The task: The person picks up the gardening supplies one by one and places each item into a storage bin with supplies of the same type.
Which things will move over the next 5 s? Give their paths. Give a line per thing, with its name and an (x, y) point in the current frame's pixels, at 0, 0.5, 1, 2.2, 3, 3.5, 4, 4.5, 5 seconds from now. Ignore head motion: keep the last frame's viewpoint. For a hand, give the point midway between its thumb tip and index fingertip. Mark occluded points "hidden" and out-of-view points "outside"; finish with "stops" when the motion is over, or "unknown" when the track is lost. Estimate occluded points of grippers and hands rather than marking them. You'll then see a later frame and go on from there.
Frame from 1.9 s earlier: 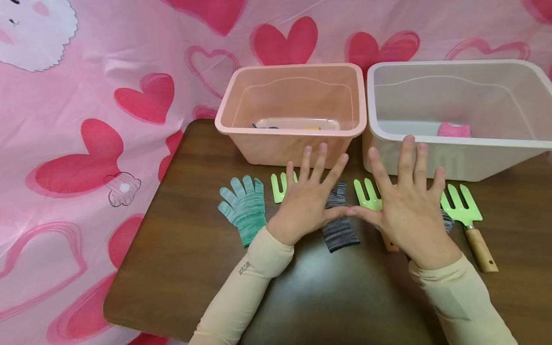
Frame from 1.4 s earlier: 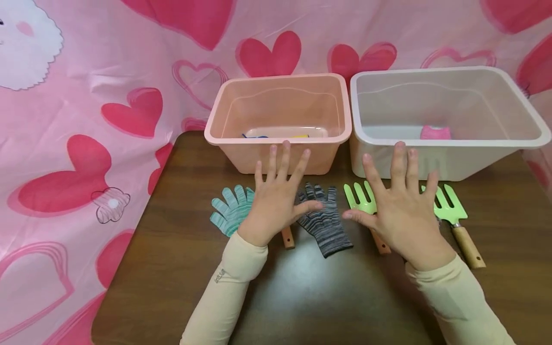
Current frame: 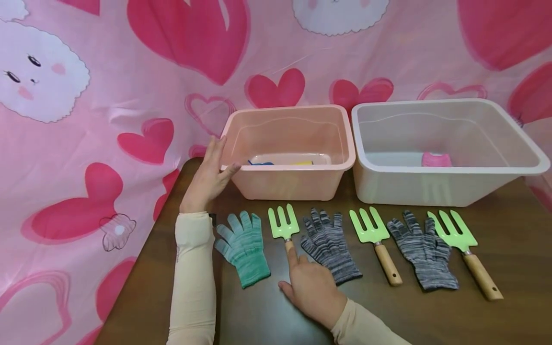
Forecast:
green hand fork with wooden handle: (287, 238) (287, 238) (286, 242) (294, 225) (305, 203) (321, 188) (323, 176) (313, 165) (304, 159)
right hand: (285, 267) (293, 267) (300, 266) (308, 238) (333, 212) (350, 201) (348, 191) (332, 181) (329, 176)

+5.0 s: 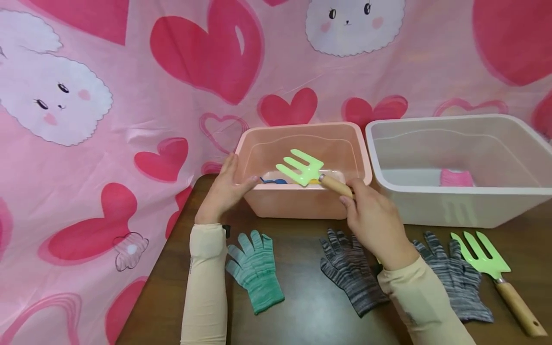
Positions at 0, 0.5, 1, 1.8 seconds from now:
green hand fork with wooden handle: (319, 176) (314, 165) (300, 156) (292, 142)
left hand: (245, 165) (245, 164) (241, 164) (231, 164)
right hand: (345, 194) (344, 180) (332, 163) (320, 144)

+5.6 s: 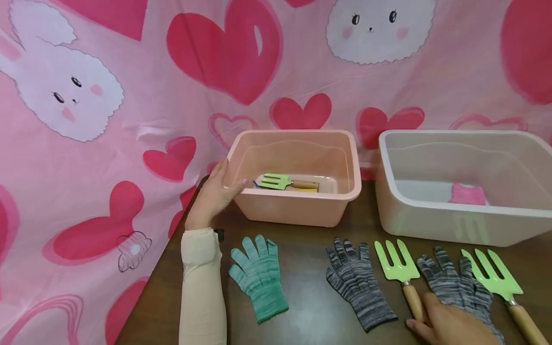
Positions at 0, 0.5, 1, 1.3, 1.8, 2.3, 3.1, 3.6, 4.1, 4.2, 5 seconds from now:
green hand fork with wooden handle: (406, 282) (409, 275) (411, 268) (410, 262) (411, 253) (406, 237) (389, 217) (376, 204) (360, 194) (360, 193) (343, 185)

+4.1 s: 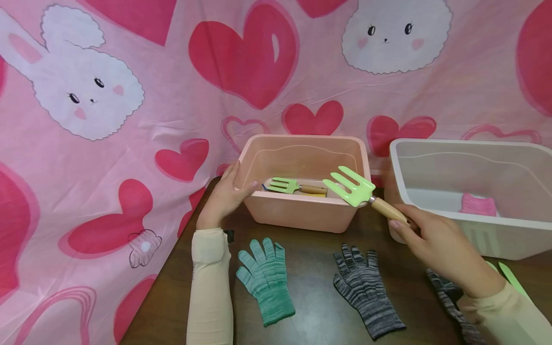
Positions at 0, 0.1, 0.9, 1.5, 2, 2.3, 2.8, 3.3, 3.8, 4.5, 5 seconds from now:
green hand fork with wooden handle: (372, 200) (372, 199) (355, 190) (334, 167) (313, 154) (302, 158) (297, 164) (297, 168) (298, 185) stops
right hand: (393, 220) (391, 218) (377, 205) (355, 181) (331, 166) (320, 165) (315, 166) (314, 169) (308, 159) (335, 151) (374, 187)

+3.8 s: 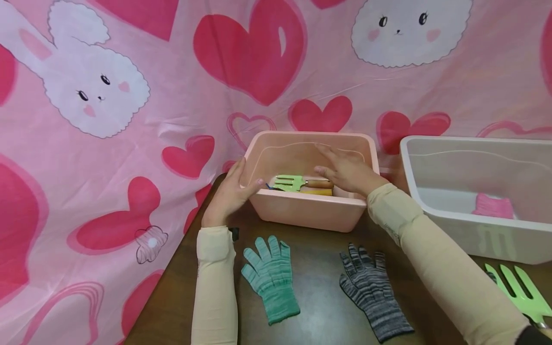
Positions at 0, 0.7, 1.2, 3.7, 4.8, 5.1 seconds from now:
right hand: (315, 157) (343, 149) (383, 187) unknown

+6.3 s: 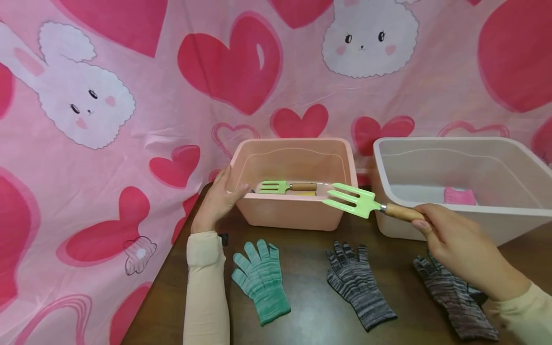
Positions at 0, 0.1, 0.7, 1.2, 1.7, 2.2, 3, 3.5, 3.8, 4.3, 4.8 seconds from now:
green hand fork with wooden handle: (382, 208) (379, 207) (354, 196) (346, 195) (335, 194) (316, 185) (287, 175) (284, 178) (283, 183) (289, 185) (289, 185)
right hand: (415, 222) (411, 221) (379, 219) (370, 213) (359, 204) (340, 192) (308, 178) (302, 179) (300, 185) (293, 182) (295, 166)

